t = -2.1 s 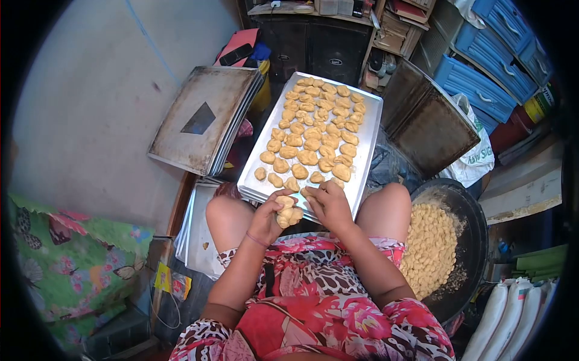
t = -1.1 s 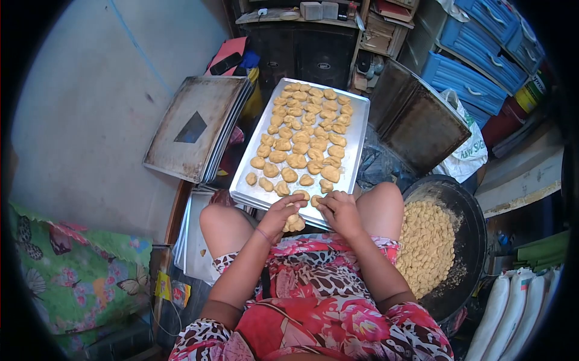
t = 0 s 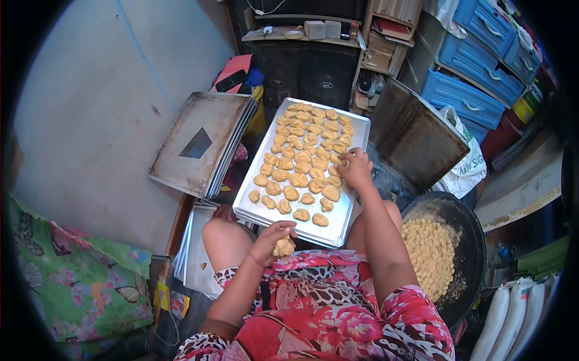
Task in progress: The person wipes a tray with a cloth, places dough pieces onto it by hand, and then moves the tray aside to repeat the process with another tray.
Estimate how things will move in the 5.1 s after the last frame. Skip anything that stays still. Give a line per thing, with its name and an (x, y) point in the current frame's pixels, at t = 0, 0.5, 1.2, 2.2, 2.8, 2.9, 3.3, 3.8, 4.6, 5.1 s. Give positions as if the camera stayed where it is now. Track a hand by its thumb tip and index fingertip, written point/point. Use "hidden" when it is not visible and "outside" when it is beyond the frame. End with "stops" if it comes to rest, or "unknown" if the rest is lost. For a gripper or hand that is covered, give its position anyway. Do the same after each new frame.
empty silver baking tray: (201, 253) (201, 253) (201, 253) (201, 253) (216, 256) (218, 255) (195, 261) (150, 286) (145, 288) (163, 272)
left hand: (288, 228)/(294, 223) (286, 220)/(295, 219) (354, 226)/(359, 212) (239, 180)/(235, 174) (225, 286)/(226, 291) (230, 285)/(231, 295) (192, 292)/(200, 292) (174, 320)/(168, 312) (156, 329)/(154, 324) (183, 297)/(171, 287)
right hand: (338, 165)/(342, 153) (342, 142)/(349, 131) (421, 219)/(434, 209) (355, 169)/(365, 160) (304, 180)/(322, 154) (298, 183)/(316, 155) (235, 215)/(229, 189) (163, 252)/(149, 233) (188, 244)/(177, 223) (171, 258)/(171, 248)

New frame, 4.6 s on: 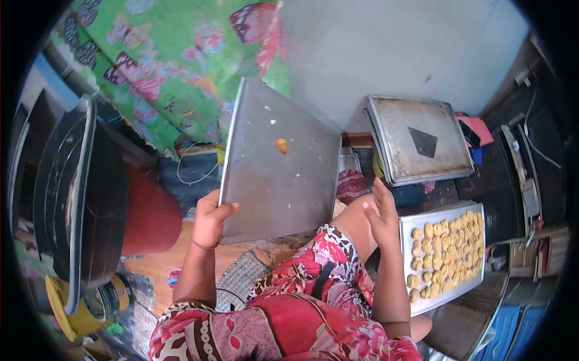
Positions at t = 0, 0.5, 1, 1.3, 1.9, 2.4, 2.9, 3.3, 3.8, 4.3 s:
empty silver baking tray: (280, 167) (306, 175) (336, 184) (414, 205) (486, 255) (440, 254) (442, 259) (439, 255) (441, 259) (439, 254)
left hand: (235, 205)/(239, 197) (294, 215)/(294, 192) (349, 222)/(348, 191) (309, 177)/(304, 163) (315, 181)/(314, 175) (380, 220)/(381, 207) (399, 241)/(409, 214) (398, 241)/(407, 210) (397, 242)/(403, 212) (372, 233)/(374, 203)
right hand: (366, 201)/(379, 178) (337, 186)/(339, 175) (360, 195)/(357, 192) (463, 261)/(462, 252) (464, 302)/(478, 286) (392, 279)/(400, 262) (393, 273)/(403, 259) (492, 289)/(519, 289) (444, 249)/(459, 251) (445, 241)/(459, 235)

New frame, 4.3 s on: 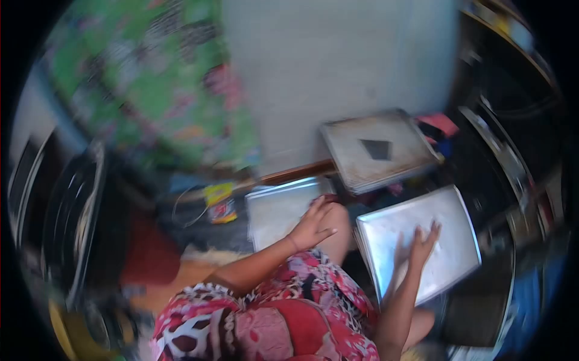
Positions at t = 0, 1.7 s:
right hand: (416, 227)/(431, 219) (364, 269)/(363, 209)

